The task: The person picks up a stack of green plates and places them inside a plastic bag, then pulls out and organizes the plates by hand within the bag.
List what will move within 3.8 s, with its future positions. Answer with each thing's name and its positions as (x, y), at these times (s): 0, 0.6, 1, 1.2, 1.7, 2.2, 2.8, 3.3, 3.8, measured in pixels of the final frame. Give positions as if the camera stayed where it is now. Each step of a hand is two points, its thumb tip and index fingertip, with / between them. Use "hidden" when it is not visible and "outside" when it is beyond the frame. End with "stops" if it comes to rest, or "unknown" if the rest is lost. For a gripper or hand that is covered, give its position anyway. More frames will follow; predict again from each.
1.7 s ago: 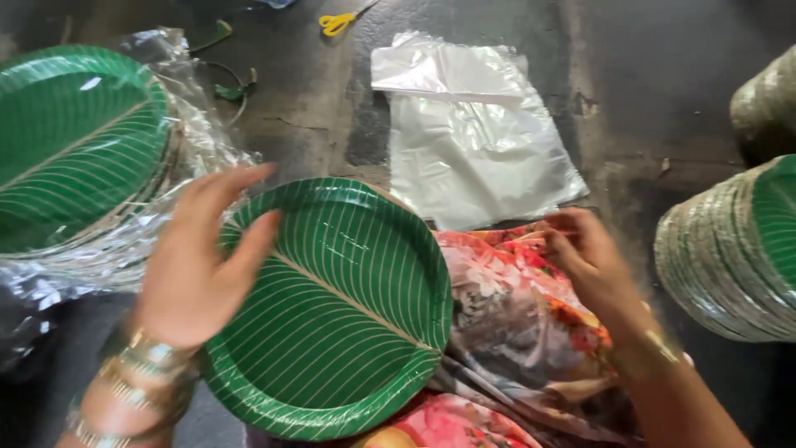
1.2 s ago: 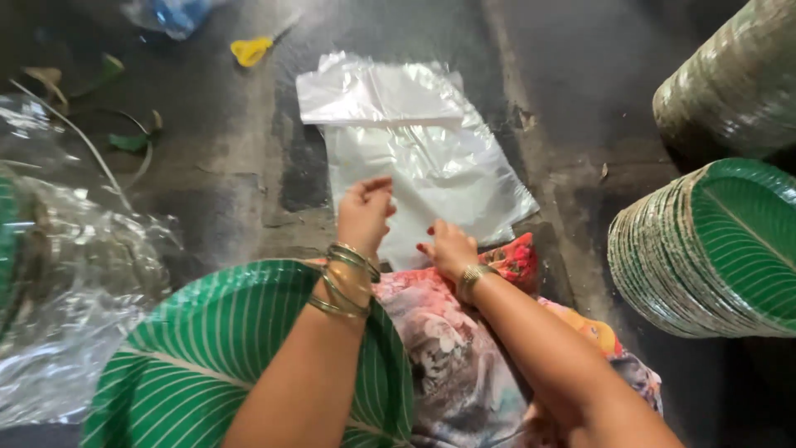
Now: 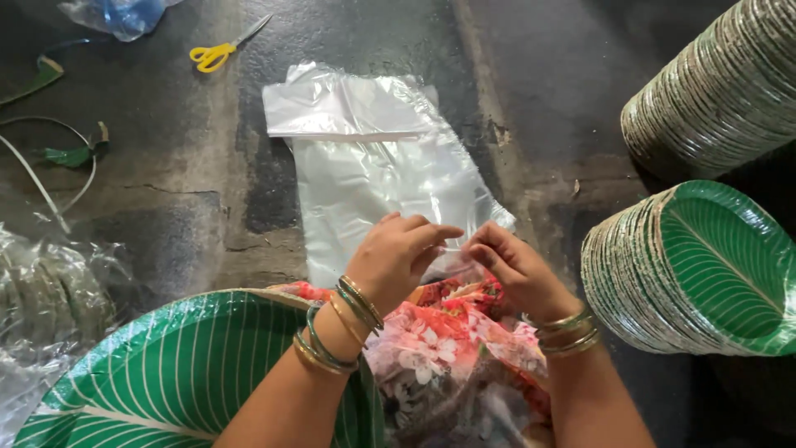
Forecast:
stack of green leaf-pattern plates: (199, 386) (199, 386) (199, 386) (199, 386) (199, 386) (199, 386) (199, 386) (199, 386) (277, 420)
clear plastic bag: (404, 205) (422, 213) (419, 215) (419, 218) (417, 221) (426, 233) (435, 221) (169, 232) (214, 364)
left hand: (435, 254)/(458, 222) (447, 246)/(441, 254) (449, 257)/(445, 260) (452, 251)/(450, 261) (460, 264)/(440, 263) (426, 225)/(432, 220) (282, 193)/(283, 177) (6, 327)/(45, 278) outside
right hand: (475, 248)/(468, 253) (465, 257)/(470, 252) (478, 242)/(476, 258) (477, 244)/(474, 249) (471, 250)/(486, 224) (476, 258)/(474, 250) (578, 234)/(577, 204) (353, 254)/(293, 226) (408, 415)/(380, 404)

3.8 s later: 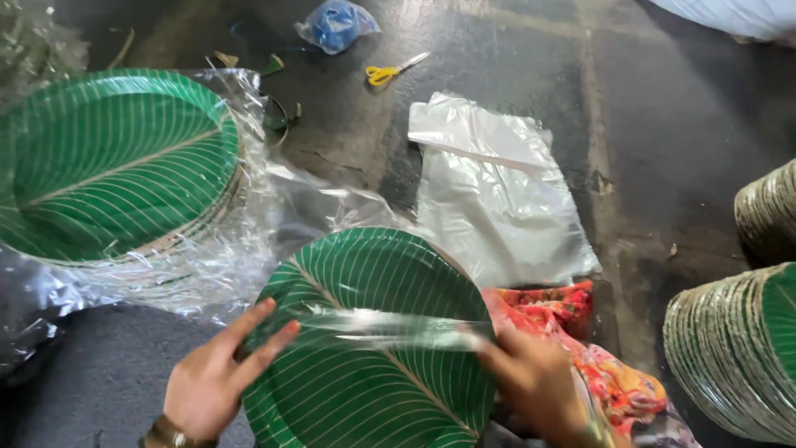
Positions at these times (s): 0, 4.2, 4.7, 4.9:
stack of green leaf-pattern plates: (371, 342) hidden (215, 66) (215, 66)
clear plastic bag: (361, 268) hidden (266, 36) (266, 36)
bunch of green leaf-pattern plates: hidden outside (529, 323) (526, 316)
left hand: (239, 351)/(295, 325) (465, 342)/(481, 293) outside/(532, 294) (538, 445)/(509, 293)
right hand: (487, 359)/(468, 340) outside outside outside

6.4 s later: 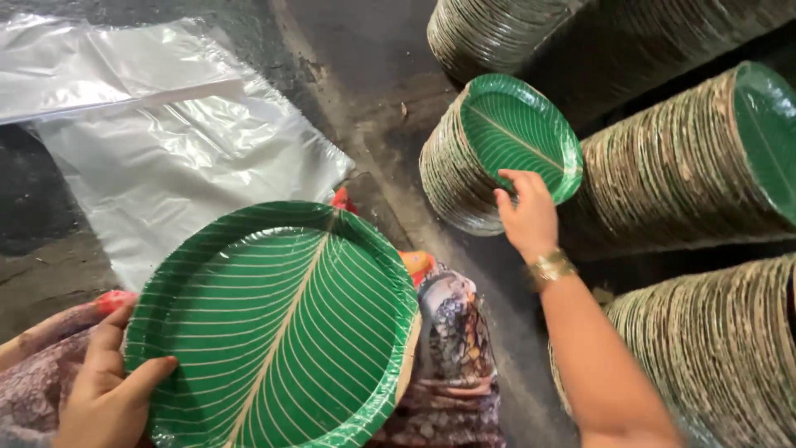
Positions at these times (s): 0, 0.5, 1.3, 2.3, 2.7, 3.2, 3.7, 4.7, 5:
bunch of green leaf-pattern plates: (274, 330) (288, 321) (299, 318) outside (335, 432) (412, 426) (422, 423) outside outside
small bunch of green plates: (520, 137) (512, 131) (448, 178) outside outside outside outside hidden hidden
left hand: (168, 361)/(148, 302) (186, 358)/(169, 299) (197, 350)/(175, 290) outside/(302, 435) outside/(340, 436) (338, 435)/(333, 413) (345, 438)/(358, 411) outside outside
right hand: (500, 192)/(505, 174) (489, 173)/(499, 151) (537, 243)/(545, 245) (373, 417)/(398, 411) (420, 427)/(460, 440) (449, 437)/(473, 442) (471, 425)/(490, 437) outside outside

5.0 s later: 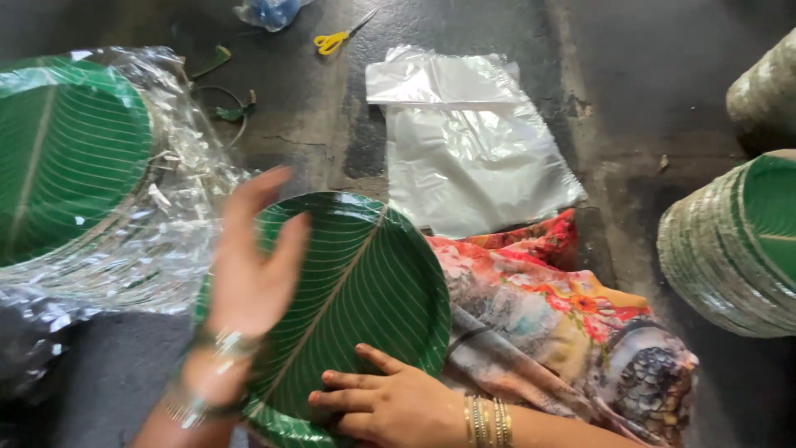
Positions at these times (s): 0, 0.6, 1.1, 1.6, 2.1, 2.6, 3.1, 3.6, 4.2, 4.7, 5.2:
bunch of green leaf-pattern plates: (330, 317) (324, 261) (324, 261) (324, 261) (324, 261) (324, 261) (324, 261) (324, 261) (324, 261) (324, 261) (372, 305)
clear plastic bag: (479, 168) (479, 168) (479, 154) (480, 134) (496, 114) (497, 115) (494, 123) (523, 118) (488, 136) (314, 173) (354, 244)
left hand: (304, 225)/(281, 178) (413, 133)/(413, 119) (435, 134)/(439, 123) (471, 177)/(492, 131) (499, 164)/(504, 156) (510, 167)/(509, 175) (513, 197)/(490, 187) (512, 161)/(500, 135) (329, 118)/(332, 100) (228, 228)/(215, 188) (225, 297)/(276, 245)
right hand: (361, 437)/(348, 429) (464, 216)/(474, 209) (470, 226)/(483, 219) (525, 168)/(517, 173) (543, 157)/(530, 166) (529, 164)/(529, 180) (519, 180)/(524, 161) (540, 165)/(524, 146) (583, 158)/(580, 127) (419, 194)/(384, 167) (501, 342)/(482, 333)

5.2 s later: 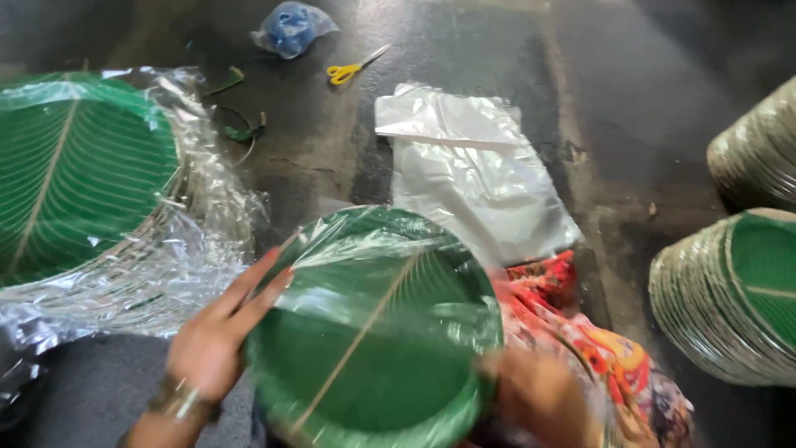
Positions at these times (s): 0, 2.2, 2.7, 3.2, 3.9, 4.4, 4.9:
bunch of green leaf-pattern plates: hidden outside outside (520, 304) (496, 321) (551, 320) (448, 312)
small bunch of green plates: (769, 280) (769, 280) (769, 280) (769, 280) (769, 280) (769, 280) outside
right hand: (501, 373)/(483, 363) outside outside outside/(630, 446) outside/(523, 396) outside/(502, 401) (749, 296)/(758, 279)

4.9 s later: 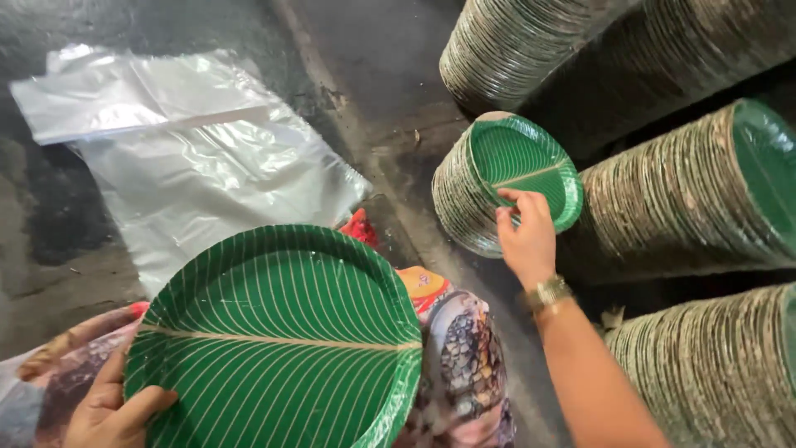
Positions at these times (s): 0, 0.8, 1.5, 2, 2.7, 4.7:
bunch of green leaf-pattern plates: (276, 342) (283, 346) (283, 337) (286, 335) (239, 382) (324, 401)
small bunch of green plates: (526, 169) (524, 172) (521, 175) (520, 175) (265, 366) (376, 424)
left hand: (166, 398)/(154, 329) (185, 404)/(169, 336) (188, 388)/(171, 327) (191, 387)/(177, 325) (130, 431)/(137, 374) outside/(296, 420)
right hand: (500, 212)/(501, 196) (496, 193)/(500, 183) (490, 200)/(494, 186) (490, 198)/(495, 182) outside unknown

